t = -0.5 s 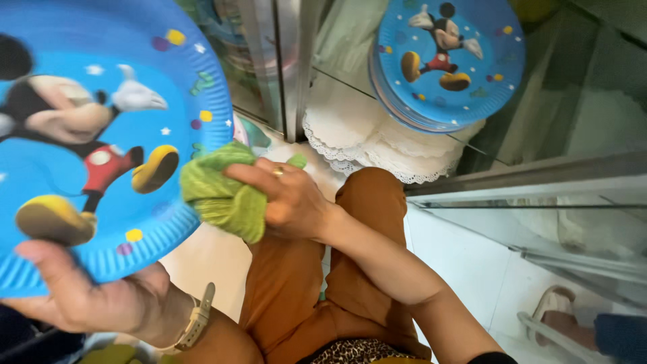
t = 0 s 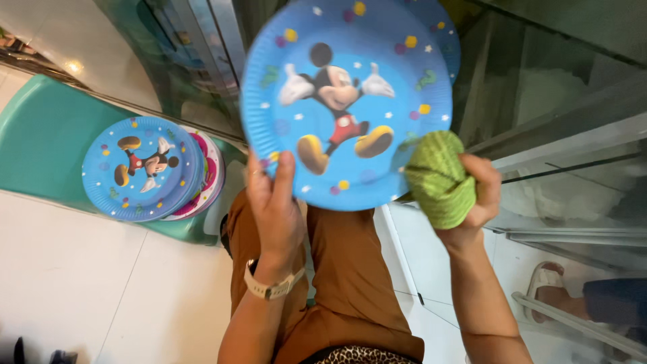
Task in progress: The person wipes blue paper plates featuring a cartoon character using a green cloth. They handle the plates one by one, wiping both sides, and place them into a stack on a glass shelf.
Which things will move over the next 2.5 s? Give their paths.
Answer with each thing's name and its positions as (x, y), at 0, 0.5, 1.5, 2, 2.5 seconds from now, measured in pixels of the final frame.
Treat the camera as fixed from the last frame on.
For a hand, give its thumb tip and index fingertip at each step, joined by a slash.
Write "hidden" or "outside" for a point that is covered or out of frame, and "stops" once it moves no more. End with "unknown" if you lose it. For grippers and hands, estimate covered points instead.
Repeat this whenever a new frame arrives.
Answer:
blue Mickey Mouse paper plate: (347, 103) (394, 47) (380, 49) stops
green striped cloth: (440, 179) (452, 103) (416, 120) (148, 115) (146, 122)
left hand: (287, 158)/(274, 131) (350, 62)/(334, 36) (265, 97)/(229, 60) (98, 201)/(81, 196) (140, 202)/(98, 214)
right hand: (438, 181)/(459, 164) (455, 124)/(472, 95) (423, 108)/(442, 96) (161, 119)/(150, 107) (141, 119)/(143, 100)

